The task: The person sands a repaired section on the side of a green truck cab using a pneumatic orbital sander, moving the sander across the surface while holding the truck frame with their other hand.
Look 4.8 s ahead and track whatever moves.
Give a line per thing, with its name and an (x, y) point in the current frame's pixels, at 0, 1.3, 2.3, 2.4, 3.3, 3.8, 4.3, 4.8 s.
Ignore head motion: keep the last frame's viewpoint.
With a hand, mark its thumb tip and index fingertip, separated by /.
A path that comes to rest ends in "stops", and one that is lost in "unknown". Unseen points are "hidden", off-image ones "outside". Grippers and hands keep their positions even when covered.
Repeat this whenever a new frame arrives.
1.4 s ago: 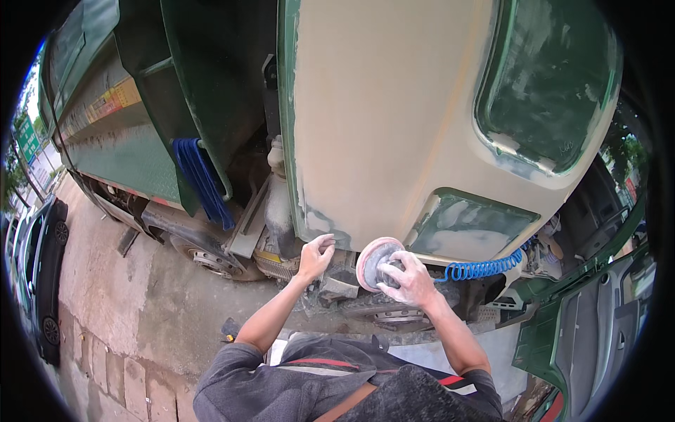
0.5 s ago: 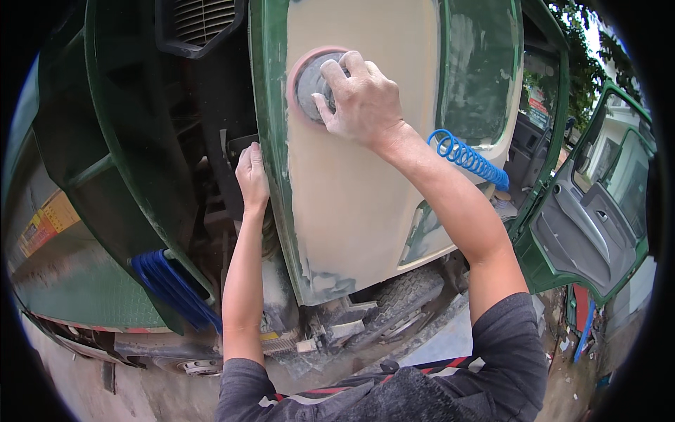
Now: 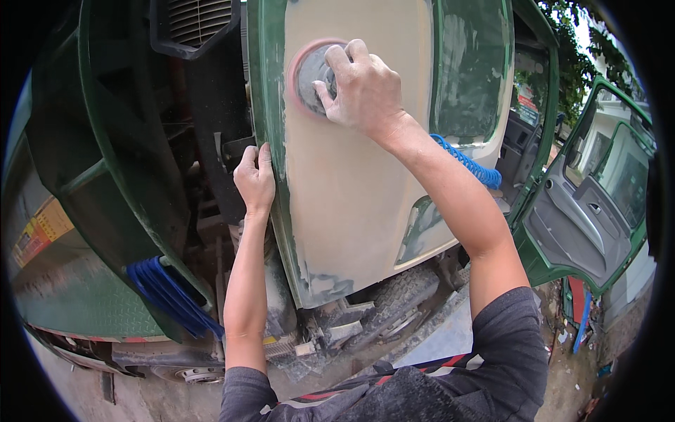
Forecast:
pneumatic orbital sander with pink pad: (326, 78) (324, 133) (325, 119) (333, 67) (360, 66) (369, 65) (327, 88) (329, 92)
left hand: (265, 144)/(258, 164) (256, 143)/(252, 162) (257, 141)/(254, 161) (256, 141)/(254, 161) (253, 138)/(255, 144) (254, 139)/(257, 143) (247, 142)/(251, 148) (250, 140)/(255, 143)
right hand: (323, 86)/(335, 63) (314, 142)/(318, 128) (322, 128)/(325, 117) (340, 69)/(345, 59) (362, 66)/(369, 56) (378, 50)/(385, 52) (321, 94)/(325, 74) (335, 76)/(344, 69)

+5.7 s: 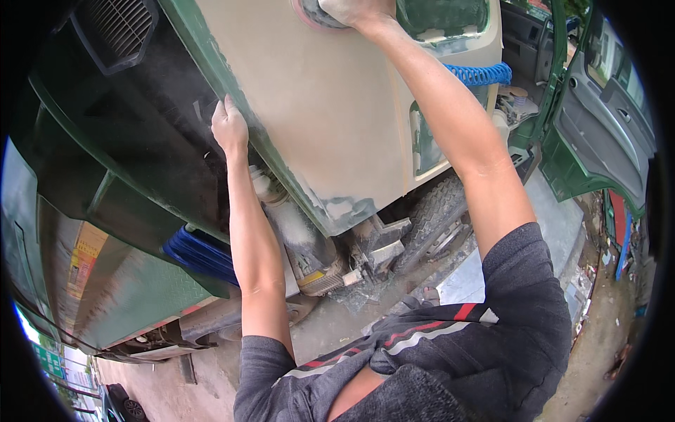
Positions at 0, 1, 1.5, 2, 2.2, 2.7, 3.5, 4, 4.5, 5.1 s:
pneumatic orbital sander with pink pad: (327, 8) (320, 3) (319, 7) (322, 16) (307, 63) (318, 65) (330, 56) (333, 15) outside (347, 41)
right hand: outside outside outside (323, 5)/outside (308, 74)/(307, 63) (319, 77)/(321, 65) (330, 65)/(336, 49) (336, 16)/(345, 4) outside (353, 41)/(359, 30)

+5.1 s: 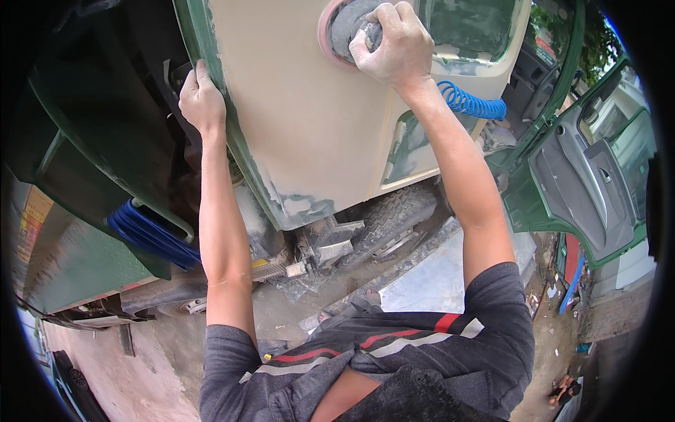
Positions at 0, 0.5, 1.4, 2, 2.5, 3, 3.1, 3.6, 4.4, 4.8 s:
pneumatic orbital sander with pink pad: (358, 31) (349, 54) outside (362, 37) outside outside (365, 15) (352, 35) outside (305, 12)
left hand: (198, 62)/(211, 68) (199, 63)/(211, 84) (201, 64)/(214, 87) (203, 79)/(211, 103) (200, 83)/(211, 107) (197, 84)/(209, 106) (197, 84)/(210, 106) (199, 84)/(212, 106) (206, 77)/(216, 104) (210, 77)/(218, 100)
right hand: (365, 33)/(375, 22) (355, 62)/(362, 51) outside (368, 42)/(379, 30) outside (370, 0)/outside (369, 20)/(382, 12) (359, 44)/(365, 32) outside (319, 8)/outside

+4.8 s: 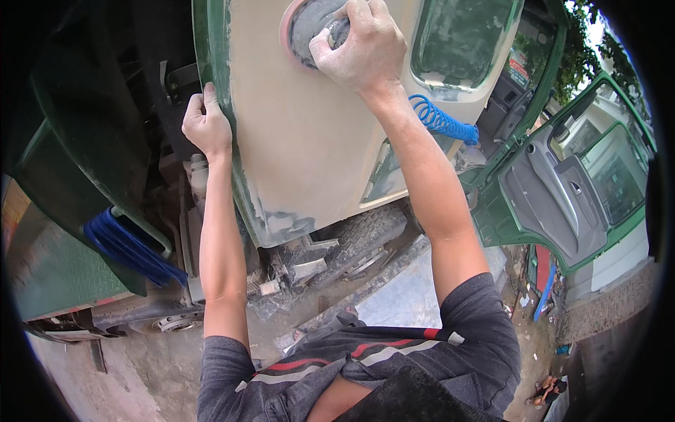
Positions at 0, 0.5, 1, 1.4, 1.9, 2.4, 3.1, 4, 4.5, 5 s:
pneumatic orbital sander with pink pad: (321, 31) (338, 14) (275, 48) (365, 2) (277, 30) (264, 26) outside (267, 32) (261, 81) (272, 67)
left hand: (208, 83)/(213, 109) (205, 84)/(208, 112) (207, 82)/(209, 109) (214, 80)/(219, 106) (209, 81)/(211, 110) (217, 78)/(219, 103) (227, 75)/(227, 100) (220, 78)/(222, 101) (215, 73)/(217, 88) (218, 71)/(221, 85)
right hand: (335, 29)/(348, 19) (339, 12)/(352, 7) (279, 53)/(292, 37) outside (273, 31)/(279, 15) (271, 4)/outside outside (271, 28)/(278, 12) (266, 83)/(268, 69) unknown

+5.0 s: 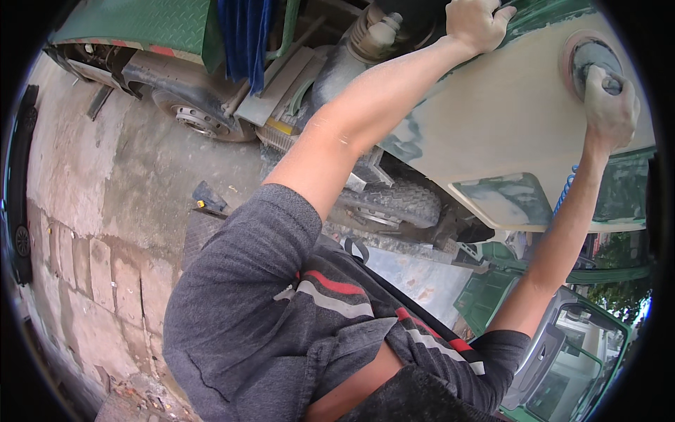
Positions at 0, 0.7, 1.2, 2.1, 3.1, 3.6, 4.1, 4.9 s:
pneumatic orbital sander with pink pad: (558, 66) (582, 78) (591, 96) (547, 73) (563, 103) (558, 115) stops
left hand: (515, 9)/(500, 14) (503, 7)/(478, 15) (497, 4)/(472, 17) (492, 0)/(468, 12) (469, 154)/(484, 129) (365, 279)/(473, 139) (315, 280)/(432, 130) (380, 195)/(378, 153)

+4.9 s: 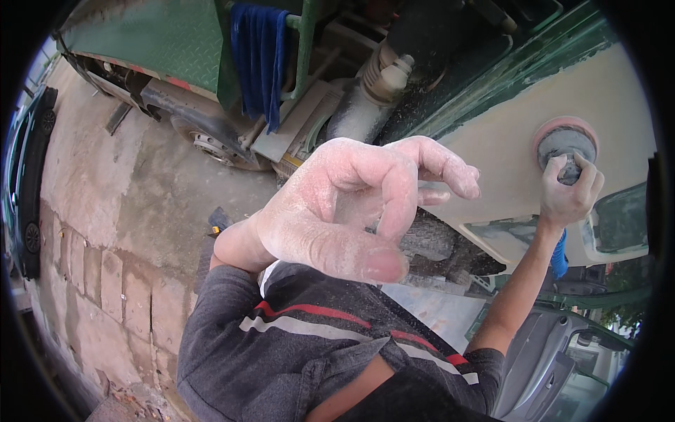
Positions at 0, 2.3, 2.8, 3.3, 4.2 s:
pneumatic orbital sander with pink pad: (566, 152) (619, 144) (554, 143) (537, 161) (544, 135)
left hand: (368, 311)/(371, 265) (491, 39)/(479, 41) (492, 42)/(472, 52) (488, 32)/(466, 51) (492, 36)/(466, 52)
right hand: (566, 155)/(575, 153) (605, 126)/(613, 127) (545, 144)/(555, 150) (529, 162)/(538, 166) (528, 135)/(538, 141)

